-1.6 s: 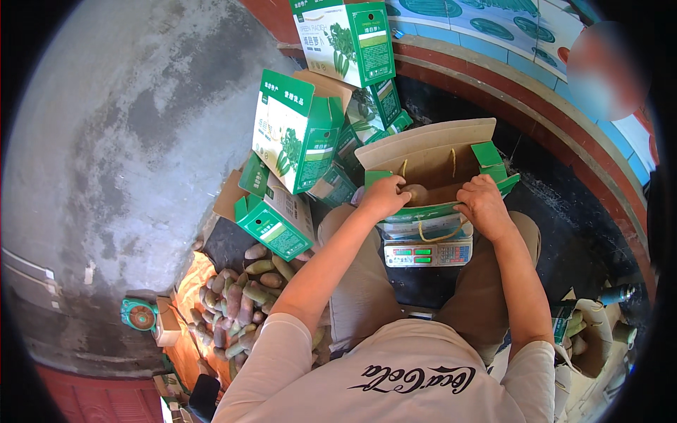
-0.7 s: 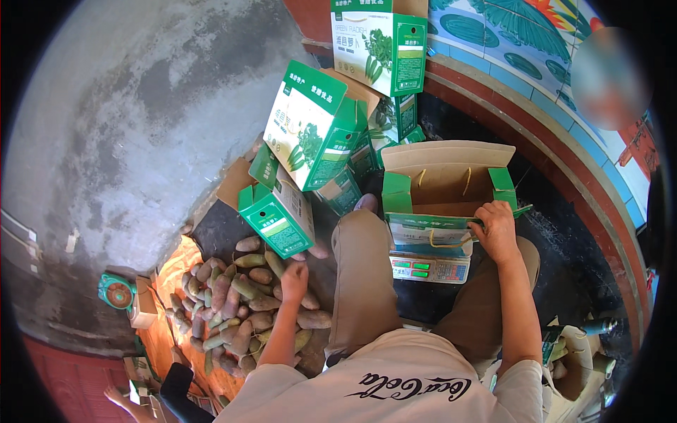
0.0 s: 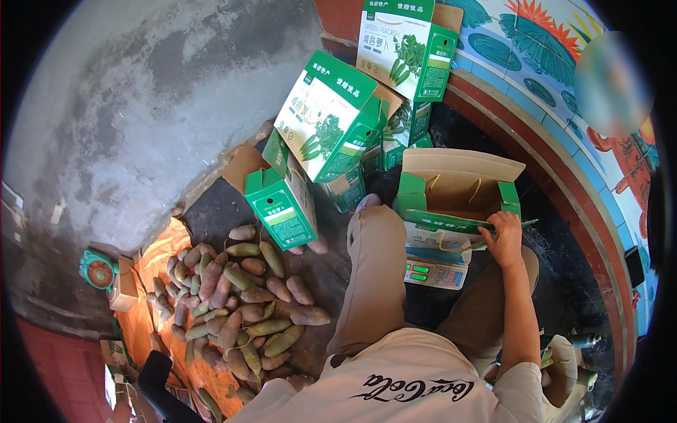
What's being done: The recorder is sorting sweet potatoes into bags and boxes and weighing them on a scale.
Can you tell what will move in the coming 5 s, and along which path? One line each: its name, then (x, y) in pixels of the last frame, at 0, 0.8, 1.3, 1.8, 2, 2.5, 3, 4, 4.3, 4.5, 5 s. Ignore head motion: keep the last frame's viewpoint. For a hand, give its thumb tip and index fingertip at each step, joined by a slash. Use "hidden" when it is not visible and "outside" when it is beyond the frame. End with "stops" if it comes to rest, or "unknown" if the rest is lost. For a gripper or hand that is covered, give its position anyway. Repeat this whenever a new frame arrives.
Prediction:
plump brown sweet potato: (300, 382) (301, 382) (301, 383) (312, 315) (306, 250) (442, 197) hidden hidden hidden hidden hidden
left hand: (308, 370)/(300, 363) (304, 384)/(302, 378) (302, 383)/(300, 378) (303, 311)/(290, 303) (302, 256)/(284, 244) (440, 201)/(438, 178) (339, 219)/(341, 210) (312, 365)/(299, 354) (301, 346)/(282, 333) (297, 332)/(277, 318) (317, 318)/(301, 305)

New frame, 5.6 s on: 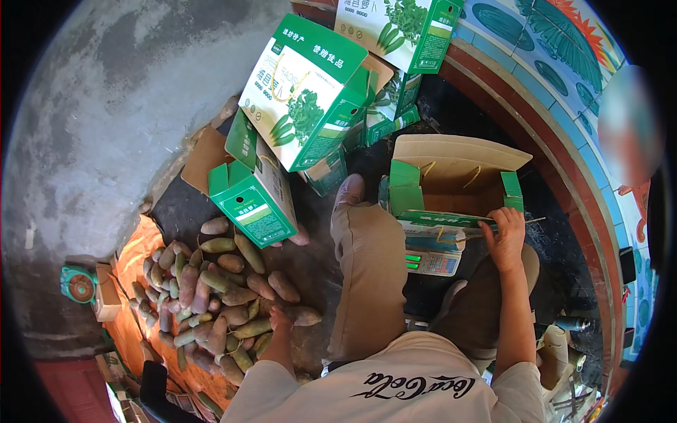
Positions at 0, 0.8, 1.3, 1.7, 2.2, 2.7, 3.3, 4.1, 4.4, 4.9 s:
large brown sweet potato: (300, 315) (304, 325) (304, 295) (297, 217) (449, 189) (456, 208) hidden hidden hidden hidden
left hand: (296, 319)/(278, 308) (310, 331)/(292, 325) (303, 298)/(290, 300) (290, 228)/(271, 224) (443, 188)/(412, 166) (425, 179)/(412, 153) (285, 294)/(274, 287) (308, 321)/(290, 305) (297, 301)/(280, 284) (289, 294)/(277, 273)

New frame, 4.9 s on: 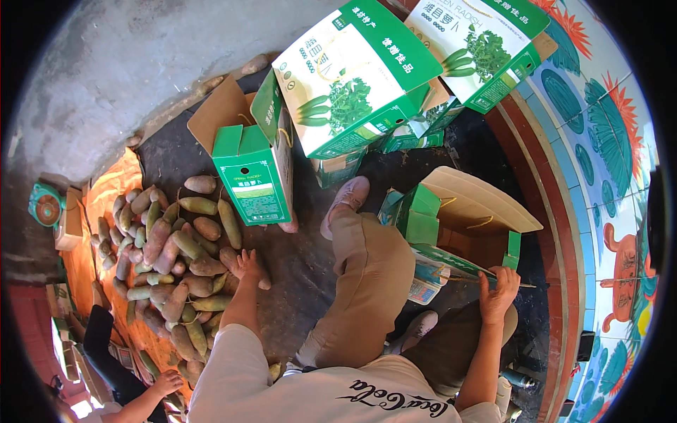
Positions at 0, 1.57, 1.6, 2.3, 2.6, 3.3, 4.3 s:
oval reddish-brown sweet potato: (259, 274) (273, 283) (270, 275) (466, 237) (475, 255) stops
left hand: (261, 275)/(256, 249) (285, 285)/(267, 272) (281, 276)/(262, 264) (459, 236)/(442, 200) (465, 239)/(462, 210) (262, 276)/(255, 272) (240, 303)/(223, 292)

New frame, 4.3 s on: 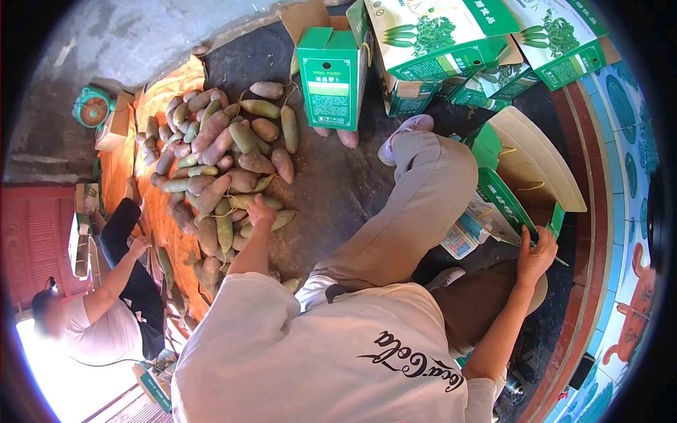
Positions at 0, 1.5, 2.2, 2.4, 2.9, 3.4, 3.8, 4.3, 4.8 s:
pinkish-brown sweet potato: (282, 165) (282, 168) (316, 218) (314, 217) (381, 105) (505, 186) (505, 195) stops
left hand: (275, 209)/(261, 195) (295, 176)/(291, 180) (320, 225)/(316, 235) (320, 222)/(318, 232) (390, 138)/(382, 139) (528, 188)/(524, 173) (395, 126)/(399, 123) (280, 216)/(275, 214) (288, 237)/(281, 227)

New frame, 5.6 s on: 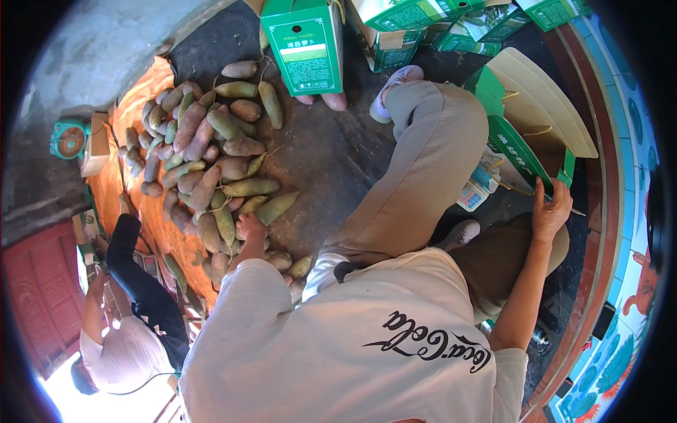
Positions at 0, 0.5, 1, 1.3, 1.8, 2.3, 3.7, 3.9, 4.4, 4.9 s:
long green sweet potato: (275, 208) (301, 230) (285, 235) (283, 242) (305, 219) (332, 82) (334, 122) (300, 183) hidden hidden
left hand: (263, 226)/(253, 214) (295, 243)/(285, 227) (314, 237)/(319, 217) (314, 238)/(319, 230) (303, 207)/(297, 193) (295, 92)/(276, 84) (327, 126)/(325, 112) (301, 186)/(294, 175) (298, 243)/(291, 228) (298, 230)/(289, 216)
right hand: (544, 179)/(553, 180) (541, 181)/(550, 183) (542, 184)/(550, 185) (541, 183)/(550, 184) (537, 184)/(546, 187) (530, 192)/(540, 194) (533, 186)/(543, 187) (534, 184)/(546, 181) (535, 185)/(552, 177) (550, 193)/(569, 183)

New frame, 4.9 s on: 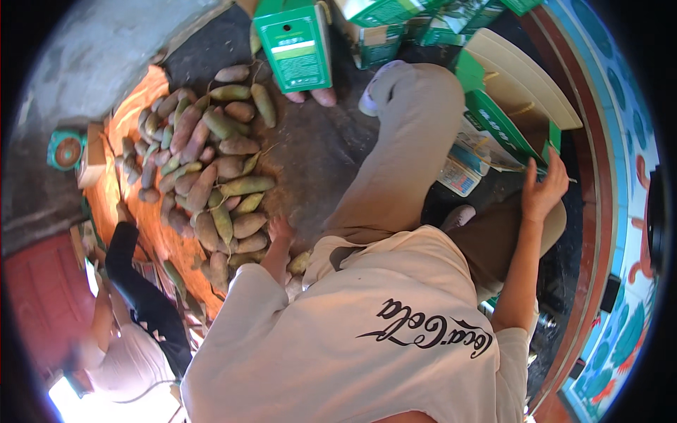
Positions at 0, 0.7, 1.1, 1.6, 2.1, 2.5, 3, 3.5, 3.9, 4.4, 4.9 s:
green sweet potato with thin root: (223, 224) (219, 210) (219, 212) (228, 213) (236, 206) (232, 203) (262, 177) (385, 49) (570, 108) (535, 140) (530, 134)
left hand: (294, 228)/(286, 215) (239, 228)/(223, 220) (237, 228)/(221, 233) (240, 227)/(230, 236) (263, 212)/(261, 215) (258, 209)/(260, 209) (246, 168)/(251, 173) (299, 45)/(301, 72) (512, 48)/(505, 62) (509, 99)/(506, 100) (381, 41)/(384, 40)
right hand: (538, 160)/(554, 148) (583, 192)/(587, 189) (579, 189)/(584, 186) (577, 189)/(583, 186) unknown

